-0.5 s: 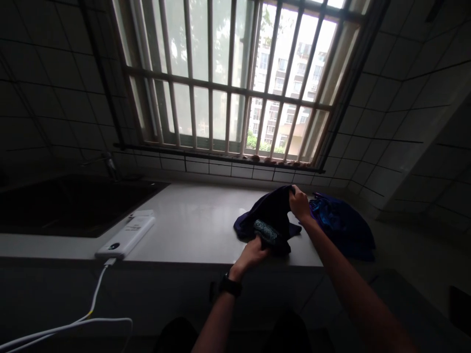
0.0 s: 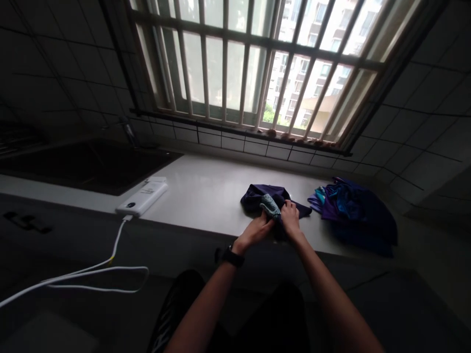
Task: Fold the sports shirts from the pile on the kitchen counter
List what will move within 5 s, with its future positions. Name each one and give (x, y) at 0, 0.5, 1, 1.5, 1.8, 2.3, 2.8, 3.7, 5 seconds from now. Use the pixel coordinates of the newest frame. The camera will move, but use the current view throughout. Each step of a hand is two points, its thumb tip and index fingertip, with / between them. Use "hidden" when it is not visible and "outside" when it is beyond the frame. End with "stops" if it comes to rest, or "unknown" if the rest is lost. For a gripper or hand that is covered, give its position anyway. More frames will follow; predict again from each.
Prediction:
navy shirt with patterned shoulders: (271, 203) (270, 203) (273, 203) (273, 203) (272, 203) (272, 205) (270, 205) (238, 205) (259, 231)
right hand: (281, 209)/(277, 204) (281, 208)/(277, 203) (278, 207)/(273, 203) (280, 207)/(274, 203) (282, 209)/(277, 205) (282, 209)/(278, 207) (283, 207)/(279, 203) (300, 207)/(302, 201) (256, 253)/(248, 243)

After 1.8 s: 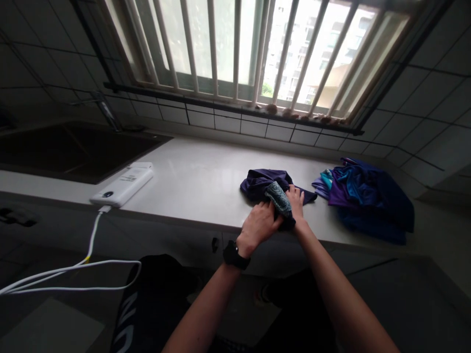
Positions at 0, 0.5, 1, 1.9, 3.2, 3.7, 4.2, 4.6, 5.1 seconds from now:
navy shirt with patterned shoulders: (274, 189) (273, 191) (272, 191) (236, 191) (259, 222) (259, 226) (247, 243) (257, 240) (256, 219)
right hand: (285, 195)/(279, 191) (285, 195)/(280, 193) (286, 193)/(281, 188) (306, 193)/(307, 186) (254, 248)/(245, 235) (293, 205)/(286, 203) unknown

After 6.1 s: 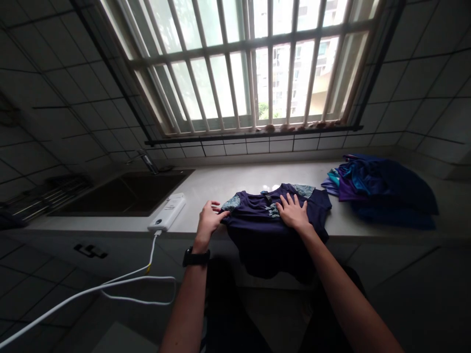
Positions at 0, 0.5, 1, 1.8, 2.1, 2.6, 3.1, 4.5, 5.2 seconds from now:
navy shirt with patterned shoulders: (274, 227) (272, 227) (273, 226) (271, 221) (272, 221) (273, 222) (270, 222) (268, 221) (267, 215)
left hand: (230, 212)/(221, 206) (220, 212)/(212, 208) (221, 199)/(225, 195) (251, 198)/(245, 191) (251, 198)/(244, 191) (251, 198)/(245, 191) (247, 196)/(239, 188) (240, 196)/(233, 192) (235, 177)/(235, 172)

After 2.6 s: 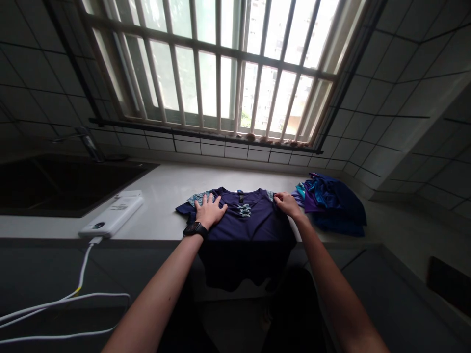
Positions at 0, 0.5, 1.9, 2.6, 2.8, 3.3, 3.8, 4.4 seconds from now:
navy shirt with patterned shoulders: (244, 229) (242, 229) (240, 228) (239, 223) (242, 221) (243, 226) (246, 220) (242, 217)
left hand: (225, 204)/(219, 196) (221, 201)/(213, 192) (213, 201)/(205, 196) (210, 180)/(211, 175) unknown
right hand: (273, 199)/(271, 198) (266, 209)/(264, 202) (267, 204)/(263, 203) (270, 184)/(271, 182) (271, 181)/(274, 181) (275, 215)/(276, 215) (276, 200)/(272, 200) (278, 207)/(275, 204)

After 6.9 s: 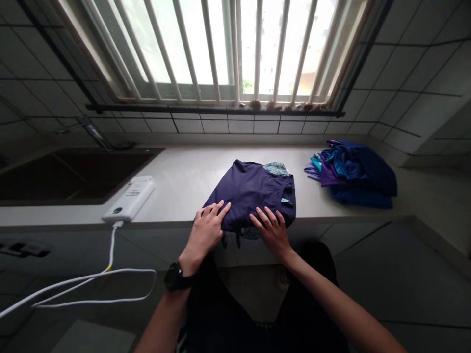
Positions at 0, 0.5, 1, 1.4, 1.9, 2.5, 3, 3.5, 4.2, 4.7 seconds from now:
navy shirt with patterned shoulders: (252, 196) (271, 210) (265, 190) (261, 190) (255, 201) (269, 199) (260, 182) (256, 194) (219, 180) (196, 153)
left hand: (218, 225)/(232, 205) (212, 215)/(218, 208) (242, 199)/(243, 189) (247, 203)/(238, 193) (238, 239)/(243, 213) (223, 203)/(230, 196) (247, 187)/(240, 174) (225, 187)/(232, 171) (213, 185)/(220, 179) (213, 183)/(209, 176)
right hand: (264, 229)/(247, 217) (295, 223)/(279, 208) (268, 197)/(267, 188) (273, 196)/(266, 185) (274, 226)/(251, 211) (271, 211)/(256, 202) (262, 182)/(268, 171) (277, 193)/(265, 183) (237, 179)/(238, 173) (219, 165)/(222, 160)

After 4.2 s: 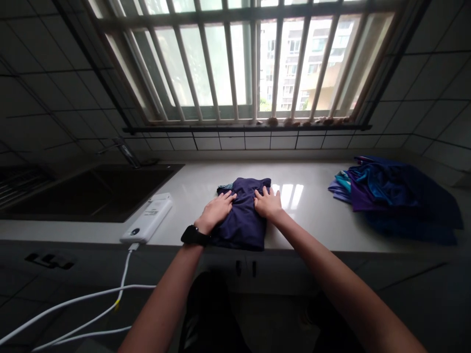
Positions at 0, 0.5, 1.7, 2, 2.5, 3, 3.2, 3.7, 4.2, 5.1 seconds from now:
navy shirt with patterned shoulders: (244, 212) (219, 181) (225, 184) (210, 194) stops
dark blue shirt: (408, 187) (408, 187) (408, 187) (408, 187) (408, 187) (408, 187) (408, 187) (408, 187) (402, 191) (391, 173)
left hand: (230, 203)/(236, 196) (230, 201)/(225, 193) (227, 192)/(221, 186) (222, 196)/(220, 188) (212, 200)/(210, 193) (211, 200)/(208, 192) (212, 201)/(209, 193) (212, 200)/(209, 193) (212, 201)/(206, 194) (220, 204)/(213, 193)
right hand: (254, 197)/(255, 190) (236, 181)/(238, 176) (277, 211)/(271, 206) (299, 222)/(288, 220) (276, 294)/(276, 300) (286, 281)/(283, 281) (291, 259)/(288, 261) (359, 207)/(354, 196) (381, 177)/(385, 189) (404, 112)/(392, 125)

